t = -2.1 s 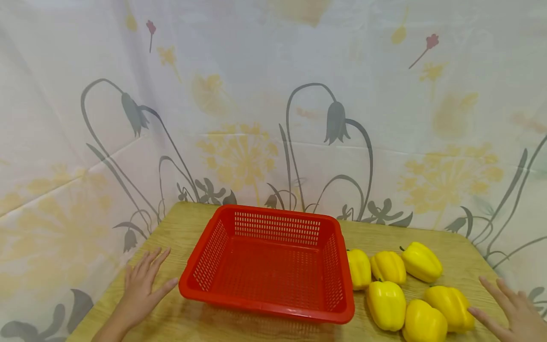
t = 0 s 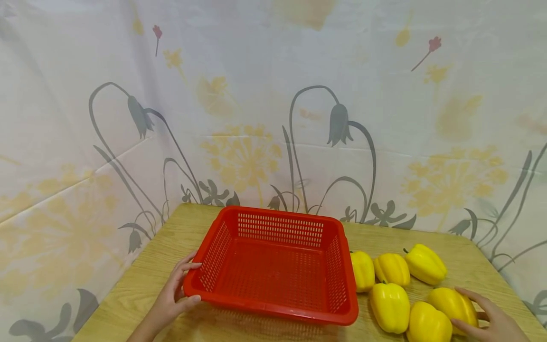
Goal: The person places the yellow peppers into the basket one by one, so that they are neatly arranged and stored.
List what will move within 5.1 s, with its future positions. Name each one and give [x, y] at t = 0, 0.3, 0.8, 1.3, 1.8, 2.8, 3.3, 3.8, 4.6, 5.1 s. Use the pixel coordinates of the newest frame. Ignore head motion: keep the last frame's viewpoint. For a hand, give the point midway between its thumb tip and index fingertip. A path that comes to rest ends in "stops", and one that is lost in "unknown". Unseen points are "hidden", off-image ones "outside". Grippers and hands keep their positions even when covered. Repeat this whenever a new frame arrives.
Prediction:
yellow bell pepper: [454, 309] [453, 308] [452, 301] [452, 290] [435, 279] [407, 267] [396, 259] [379, 248] [353, 236] [336, 229]
right hand: [452, 300] [451, 299] [451, 292] [453, 281] [437, 272] [408, 260] [397, 252] [381, 242] [355, 231] [339, 225]

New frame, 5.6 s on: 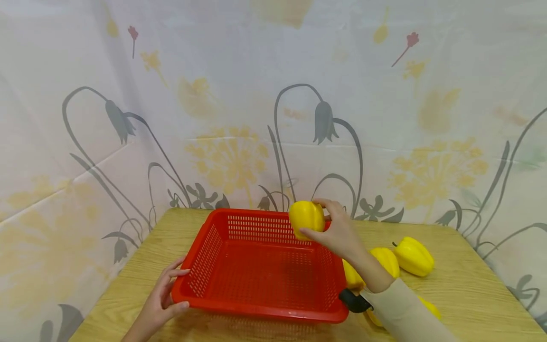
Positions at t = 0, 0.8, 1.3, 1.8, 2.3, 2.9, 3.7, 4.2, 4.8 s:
yellow bell pepper: [307, 219] [278, 219] [259, 222] [243, 234] [239, 245] [230, 244] stops
right hand: [308, 216] [279, 215] [260, 218] [244, 229] [245, 240] [236, 240] [232, 233] [241, 237] [257, 244]

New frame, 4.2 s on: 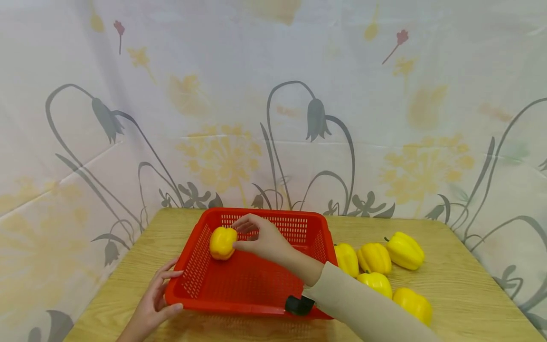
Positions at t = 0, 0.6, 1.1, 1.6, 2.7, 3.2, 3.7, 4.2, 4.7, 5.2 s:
right hand: [235, 236] [251, 243] [271, 253] [294, 263] [347, 270] [375, 270] [387, 277] [398, 290] [398, 305] [400, 305]

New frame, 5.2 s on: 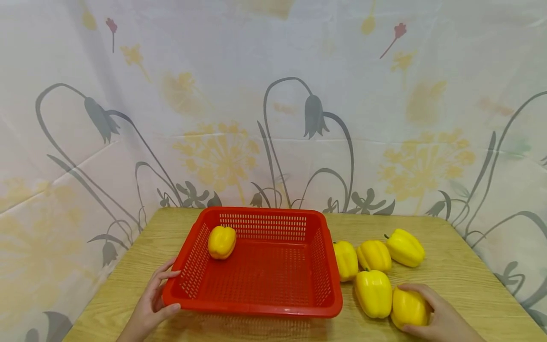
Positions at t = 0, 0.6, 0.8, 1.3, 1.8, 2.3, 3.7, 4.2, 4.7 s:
yellow bell pepper: [410, 310] [412, 296] [413, 291] [400, 280] [385, 266] [366, 257] [314, 235] [292, 226] [274, 228]
right hand: [400, 303] [405, 291] [405, 286] [393, 277] [380, 264] [361, 256] [308, 235] [287, 226] [269, 229]

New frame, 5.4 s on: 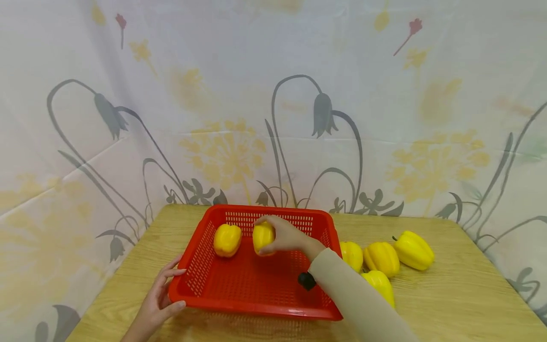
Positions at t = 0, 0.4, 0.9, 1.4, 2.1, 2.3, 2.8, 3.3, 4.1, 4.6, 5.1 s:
yellow bell pepper: [265, 238] [261, 247] [256, 245] stops
right hand: [259, 237] [257, 245] [255, 241] [255, 236] [256, 233] [258, 238] [269, 242] [292, 251] [344, 264] [357, 274] [373, 273]

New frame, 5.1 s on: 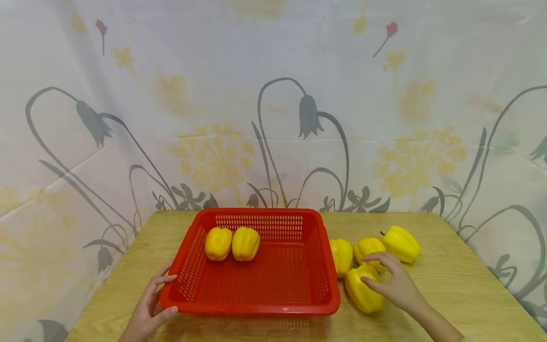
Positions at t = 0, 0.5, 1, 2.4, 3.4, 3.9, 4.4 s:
yellow bell pepper: [364, 289] [363, 289] [363, 287] [344, 242] [323, 237] [316, 231] [301, 225]
right hand: [362, 268] [361, 274] [363, 273] [351, 235] [335, 233] [322, 228] [305, 221]

